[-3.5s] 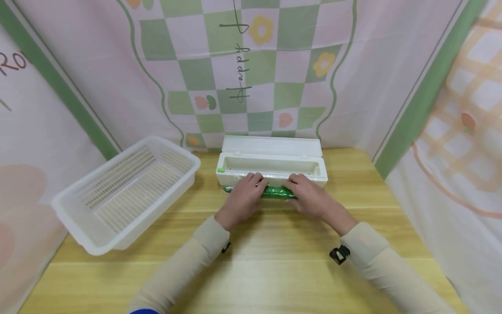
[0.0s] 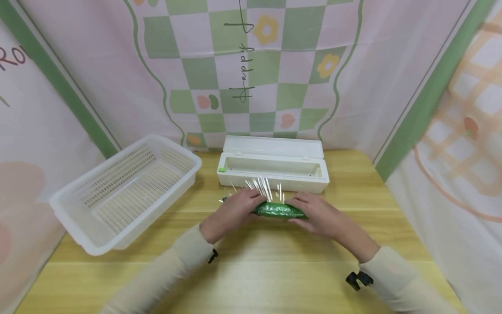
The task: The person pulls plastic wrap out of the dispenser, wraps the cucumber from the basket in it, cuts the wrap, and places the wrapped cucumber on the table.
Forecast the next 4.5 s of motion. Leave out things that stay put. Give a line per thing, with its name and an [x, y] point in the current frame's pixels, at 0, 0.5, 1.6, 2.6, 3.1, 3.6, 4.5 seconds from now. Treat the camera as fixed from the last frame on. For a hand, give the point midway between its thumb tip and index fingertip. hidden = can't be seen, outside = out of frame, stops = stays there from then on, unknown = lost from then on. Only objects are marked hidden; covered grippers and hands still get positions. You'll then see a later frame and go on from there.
green cucumber: [274, 209] [273, 208] [274, 201] [276, 191] [280, 179] [281, 162] [279, 211]
clear plastic wrap: [271, 191] [276, 189] [276, 186] [277, 181] [282, 178] [279, 173] [274, 194]
left hand: [274, 210] [273, 209] [274, 199] [272, 191] [272, 178] [272, 162] [269, 213]
right hand: [298, 212] [294, 211] [295, 204] [301, 193] [307, 181] [311, 165] [309, 216]

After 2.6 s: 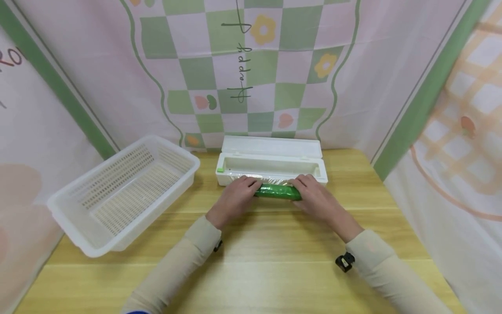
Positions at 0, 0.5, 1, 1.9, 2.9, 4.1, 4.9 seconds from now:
green cucumber: [274, 191] [278, 179] [278, 162] [276, 211] [273, 215] [260, 215] [260, 215]
clear plastic wrap: [274, 181] [278, 179] [274, 174] [270, 195] [269, 195] [243, 195] [243, 195]
left hand: [271, 191] [270, 178] [270, 162] [267, 213] [266, 211] [237, 167] [236, 166]
right hand: [300, 192] [305, 181] [310, 165] [307, 216] [299, 220] [265, 187] [233, 167]

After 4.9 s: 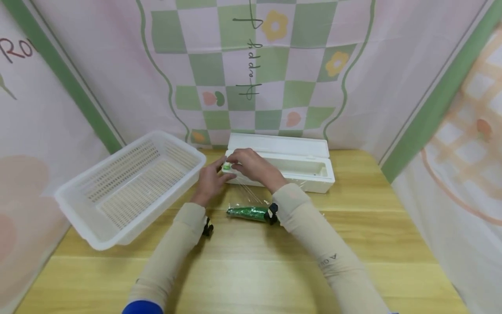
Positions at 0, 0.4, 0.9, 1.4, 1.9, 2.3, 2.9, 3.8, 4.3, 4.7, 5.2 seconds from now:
small green slide cutter: [227, 167] [226, 167] [227, 168] [231, 168] [234, 169] [236, 169] [242, 169] [246, 170] [280, 172] [308, 175] [327, 178]
right hand: [240, 165] [237, 167] [236, 167] [241, 167] [244, 167] [246, 167] [251, 168] [257, 169] [290, 172] [318, 175] [340, 179]

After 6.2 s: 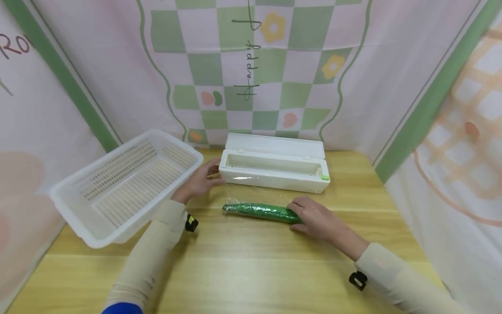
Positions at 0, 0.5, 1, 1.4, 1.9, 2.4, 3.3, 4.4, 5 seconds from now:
green cucumber: [269, 212] [268, 227] [268, 226] [272, 228] [273, 225] [274, 222] [273, 217] stops
clear plastic wrap: [267, 197] [267, 208] [275, 208] [278, 210] [282, 209] [283, 208] [284, 208] [285, 211] [286, 212]
left hand: [235, 169] [232, 169] [260, 210] [273, 227] [272, 224] [277, 223] [277, 216] stops
right hand: [299, 218] [300, 230] [300, 229] [300, 228] [300, 229] [300, 224] [297, 220] stops

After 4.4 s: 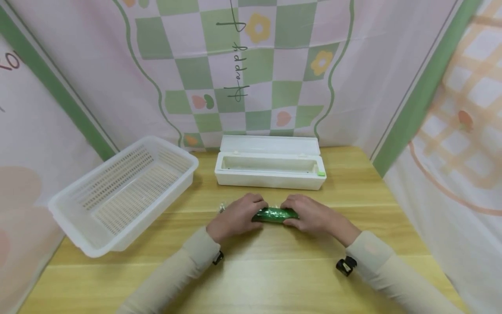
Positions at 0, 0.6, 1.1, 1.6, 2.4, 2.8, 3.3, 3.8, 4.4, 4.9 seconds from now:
green cucumber: [269, 215] [270, 213] [269, 213] [268, 214] [266, 214] [259, 210] [255, 212] [252, 211] [251, 205] [251, 203]
clear plastic wrap: [269, 211] [270, 212] [269, 213] [268, 213] [266, 214] [259, 210] [256, 212] [256, 211] [255, 205] [255, 203]
left hand: [276, 217] [276, 213] [277, 213] [277, 214] [277, 215] [273, 211] [267, 215] [267, 216] [266, 210] [266, 207]
right hand: [292, 217] [293, 217] [291, 217] [290, 217] [293, 218] [302, 218] [303, 216] [305, 214] [313, 204] [306, 201]

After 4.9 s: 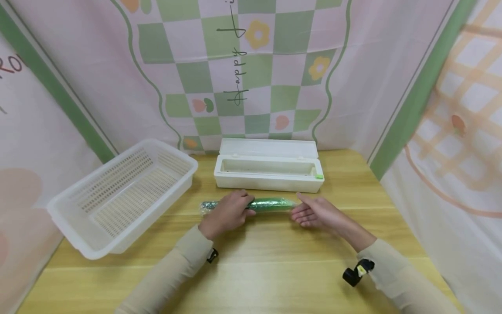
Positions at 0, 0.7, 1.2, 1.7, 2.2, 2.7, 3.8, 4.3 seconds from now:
green cucumber: [250, 205] [251, 204] [250, 205] [249, 208] [256, 209] [260, 208] [263, 213] [264, 211]
clear plastic wrap: [254, 205] [254, 204] [253, 205] [253, 208] [257, 209] [260, 208] [263, 213] [264, 211]
left hand: [264, 209] [266, 208] [263, 211] [263, 216] [272, 212] [273, 208] [244, 219] [243, 218]
right hand: [305, 203] [300, 203] [301, 203] [302, 211] [297, 210] [295, 209] [298, 209] [299, 208]

